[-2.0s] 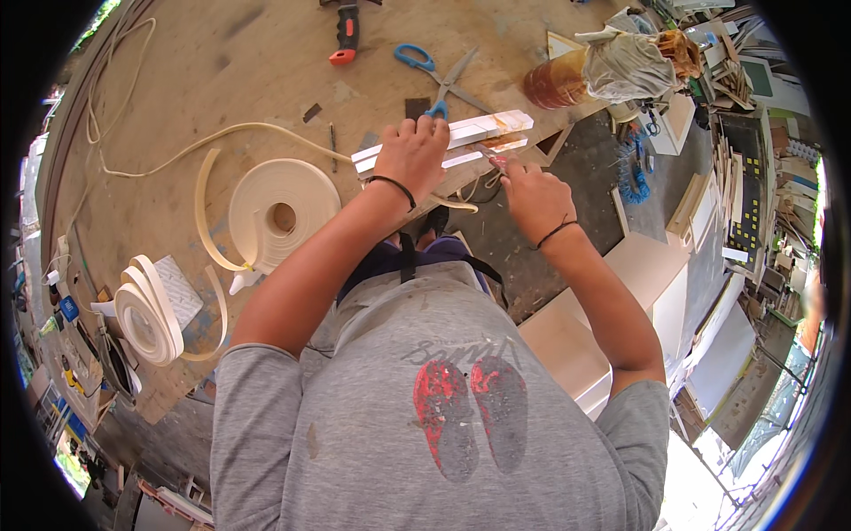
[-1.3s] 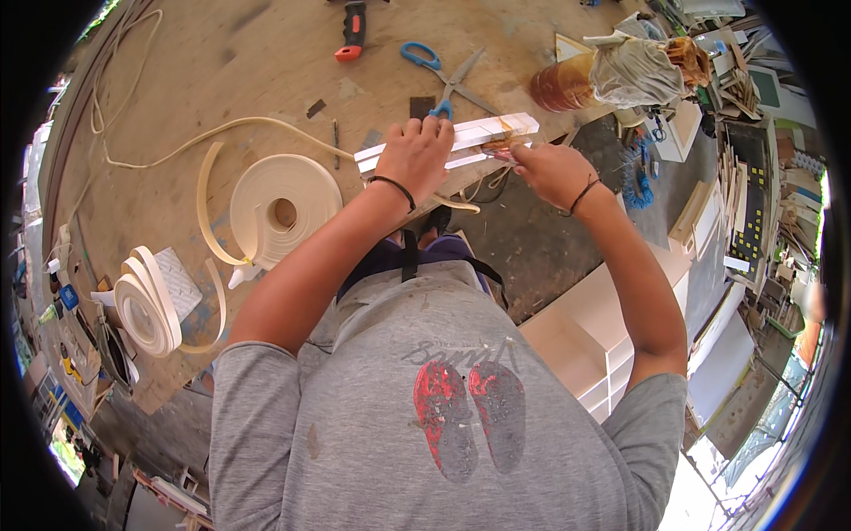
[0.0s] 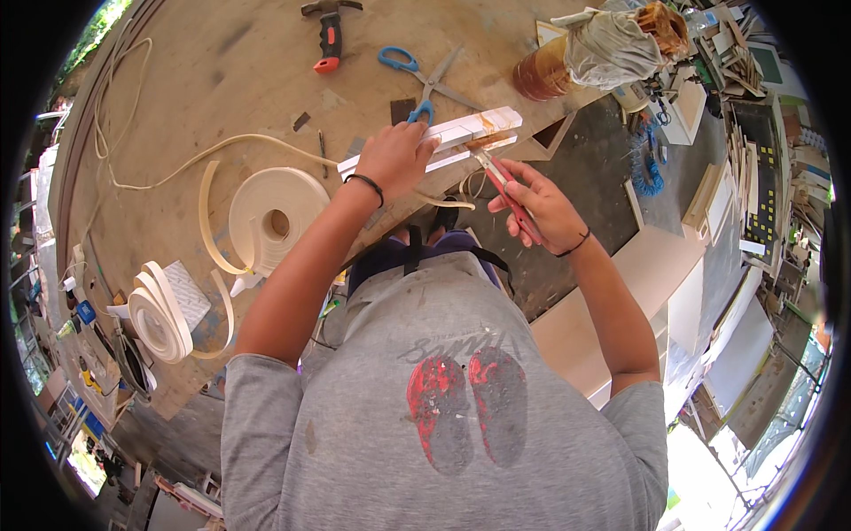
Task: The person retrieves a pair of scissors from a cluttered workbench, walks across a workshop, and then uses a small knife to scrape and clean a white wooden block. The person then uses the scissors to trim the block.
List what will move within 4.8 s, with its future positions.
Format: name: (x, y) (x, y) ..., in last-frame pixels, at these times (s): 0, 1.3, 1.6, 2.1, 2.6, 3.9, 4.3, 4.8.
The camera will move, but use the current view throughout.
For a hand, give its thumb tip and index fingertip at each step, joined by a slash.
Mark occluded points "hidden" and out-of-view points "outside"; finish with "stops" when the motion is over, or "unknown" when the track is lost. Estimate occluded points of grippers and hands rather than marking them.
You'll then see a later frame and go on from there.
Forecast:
white grooved wooden block: (439, 141) (436, 142) (438, 143) (440, 145) (438, 143) (438, 143) (441, 144) (408, 148)
red utility knife: (505, 190) (497, 188) (499, 194) (493, 191) (471, 199) (509, 189) (504, 192) (476, 132)
left hand: (432, 143)/(423, 132) (429, 139)/(420, 129) (433, 143)/(423, 130) (435, 146)/(424, 131) (434, 145)/(424, 130) (434, 142)/(424, 136) (439, 146)/(423, 138) (395, 172)/(384, 164)
right hand: (511, 184)/(498, 166) (512, 181)/(492, 162) (502, 184)/(492, 165) (494, 183)/(488, 169) (487, 190)/(473, 170) (510, 174)/(494, 159) (515, 181)/(493, 166) (477, 153)/(484, 121)

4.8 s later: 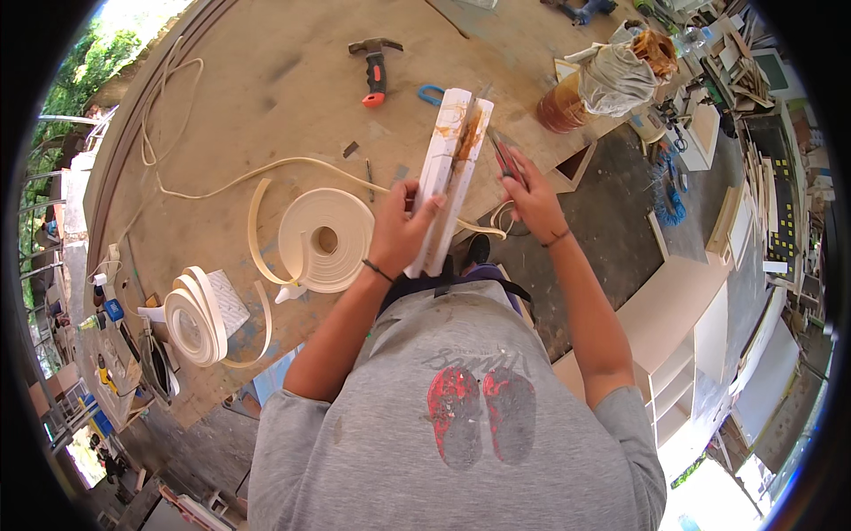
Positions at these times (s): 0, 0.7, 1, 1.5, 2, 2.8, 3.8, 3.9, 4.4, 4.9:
white grooved wooden block: (448, 175) (480, 200) (493, 208) stops
left hand: (437, 196)/(426, 190) (474, 213)/(484, 186) (485, 214)/(494, 196) (487, 214)/(486, 201) (490, 219)/(494, 192) (488, 213)/(488, 201) (486, 215)/(488, 195) (485, 213)/(487, 196) (482, 210)/(482, 198) (487, 213)/(488, 188)
right hand: (508, 181)/(513, 152) (498, 222)/(499, 171) (504, 231)/(507, 179) stops

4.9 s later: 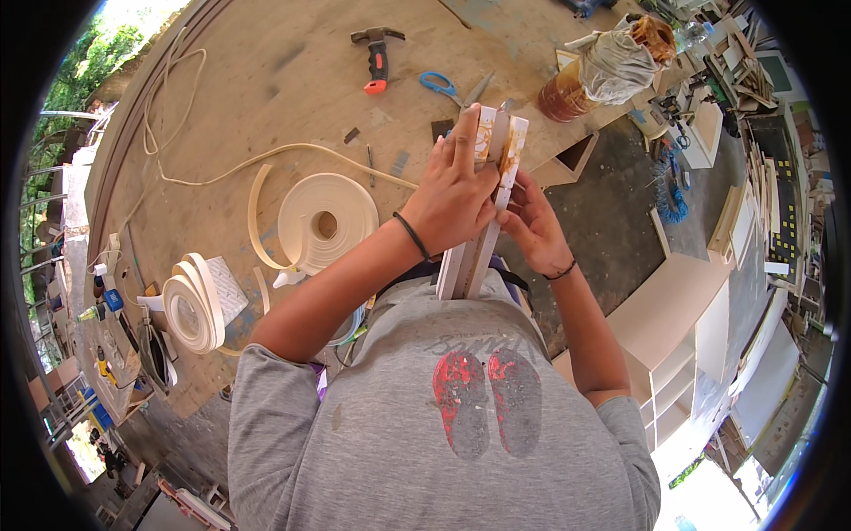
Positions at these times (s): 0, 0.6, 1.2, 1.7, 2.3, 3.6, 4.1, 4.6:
left hand: (487, 196)/(488, 171) (486, 203)/(484, 194) (481, 200)/(490, 179) (486, 198)/(486, 183) (485, 202)/(484, 190) (477, 203)/(485, 186) (480, 192)/(482, 177) (483, 186)/(480, 163)

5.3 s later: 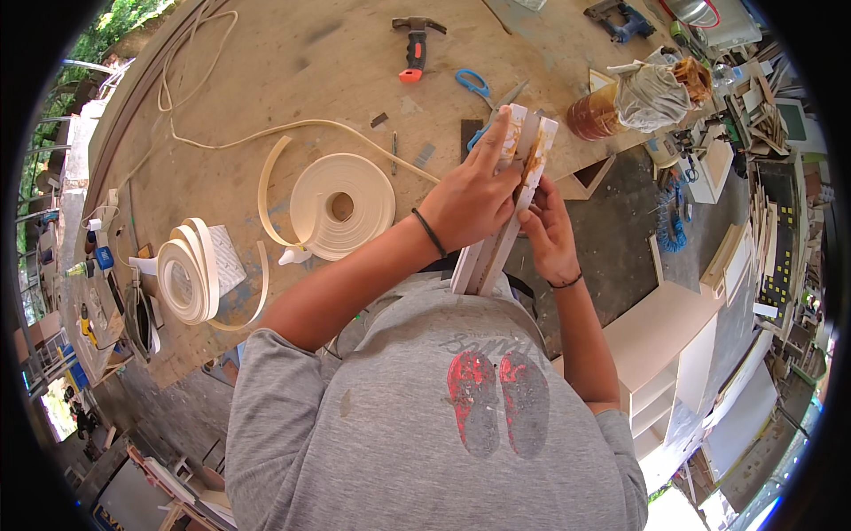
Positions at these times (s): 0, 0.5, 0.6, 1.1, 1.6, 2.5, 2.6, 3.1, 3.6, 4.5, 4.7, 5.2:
white grooved wooden block: (511, 189) (511, 190) (512, 191) (529, 195) (367, 196) (476, 170) (491, 175) (482, 223) (537, 215) (577, 221) (576, 225) (580, 217)
small laminate piece, cream with dark back: (469, 135) (469, 135) (469, 135) (469, 135) (469, 135) (510, 185) (515, 191) (600, 235) (670, 308) (684, 331) (701, 328) (648, 334)
left hand: (507, 194)/(514, 171) (515, 193)/(516, 181) (517, 195)/(518, 182) (507, 239)/(501, 209) (384, 193)/(374, 173) (491, 216)/(437, 179) (503, 220)/(450, 182) (514, 239)/(472, 210) (562, 245)/(529, 204) (586, 270)/(552, 217) (587, 267)/(553, 214) (596, 258)/(558, 218)
right hand: (522, 213)/(530, 172) (522, 216)/(531, 173) (524, 217)/(533, 175) (542, 207)/(547, 174) (472, 165)/(477, 147) (505, 179)/(502, 159) (508, 175)/(500, 154) (580, 225)/(589, 165) (624, 264)/(635, 269) (635, 294)/(623, 256) (660, 286)/(646, 244) (635, 266)/(630, 251)

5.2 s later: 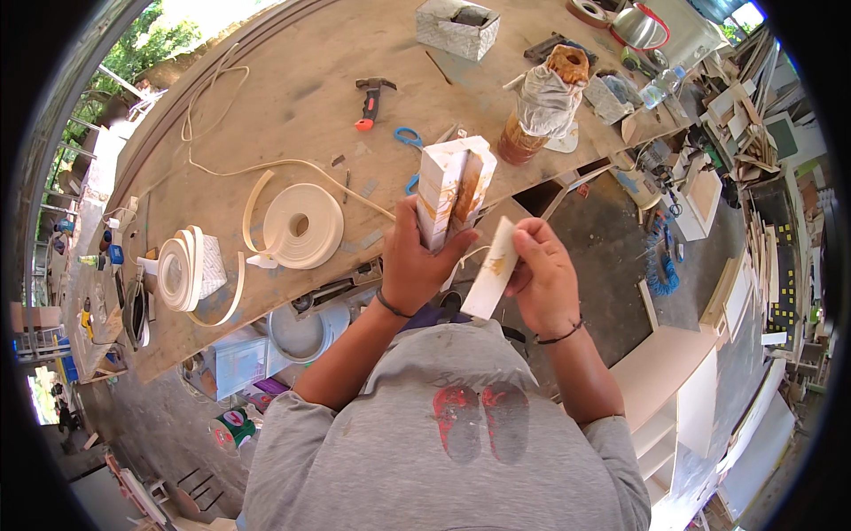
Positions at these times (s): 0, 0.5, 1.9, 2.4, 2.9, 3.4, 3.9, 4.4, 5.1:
white grooved wooden block: (452, 199) (461, 208) (450, 233) (466, 241) (472, 244) (475, 255) (494, 249) (507, 277) (480, 325)
small laminate piece, cream with dark back: (492, 268) (467, 259) (457, 278) (462, 284) (473, 289) (474, 299) (479, 285) (487, 308) (477, 340)
left hand: (475, 235)/(434, 203) (475, 251)/(437, 215) (469, 298)/(434, 232) (480, 300)/(445, 235) (476, 310)/(449, 237) (483, 312)/(454, 249) (485, 296)/(463, 244) (492, 322)/(477, 266) (475, 375)/(475, 273)
right hand: (516, 236)/(516, 227) (500, 235)/(501, 240) (491, 254)/(494, 260) (493, 257)/(501, 265) (507, 301)/(477, 245) (508, 296)/(477, 257) (512, 292)/(492, 252) (496, 321)/(501, 272) (482, 361)/(482, 282)

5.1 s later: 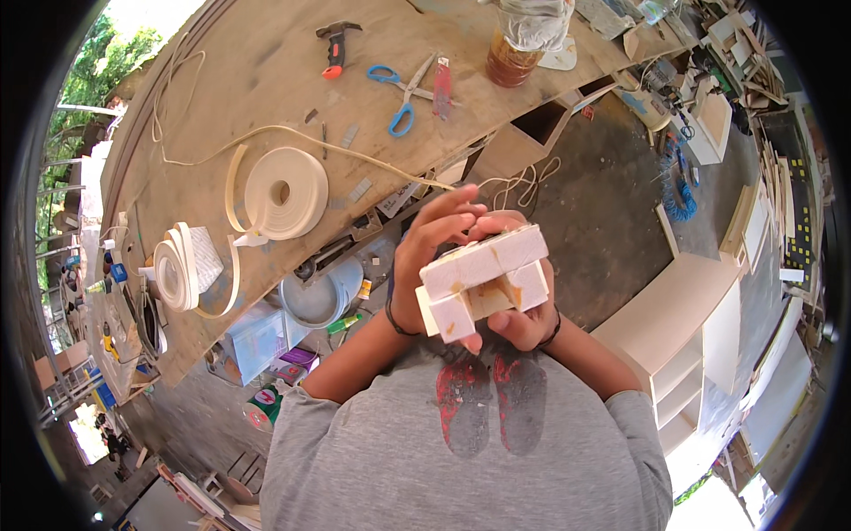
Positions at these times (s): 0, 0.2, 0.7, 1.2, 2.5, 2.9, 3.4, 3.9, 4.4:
white grooved wooden block: (484, 279) (469, 286) (453, 257) (456, 275) (411, 270) (430, 283) (437, 273) (306, 204) (304, 209)
small laminate piece, cream with dark back: (481, 300) (479, 301) (472, 289) (465, 297) (475, 255) (479, 259) (474, 245) (496, 158) (364, 104)
left hand: (483, 340)/(471, 215) (484, 324)/(478, 212) (479, 324)/(470, 228) (477, 322)/(476, 243) (457, 272)/(439, 200) (469, 280)/(429, 204) (469, 242)/(437, 198) (373, 228)/(324, 162) (372, 265)/(343, 172)
right hand: (492, 322)/(482, 224) (482, 326)/(476, 214) (501, 310)/(469, 200) (493, 324)/(467, 214) (481, 288)/(483, 204) (484, 235)/(471, 258) (479, 220)/(470, 240) (511, 156)/(493, 172) (403, 165)/(399, 133)

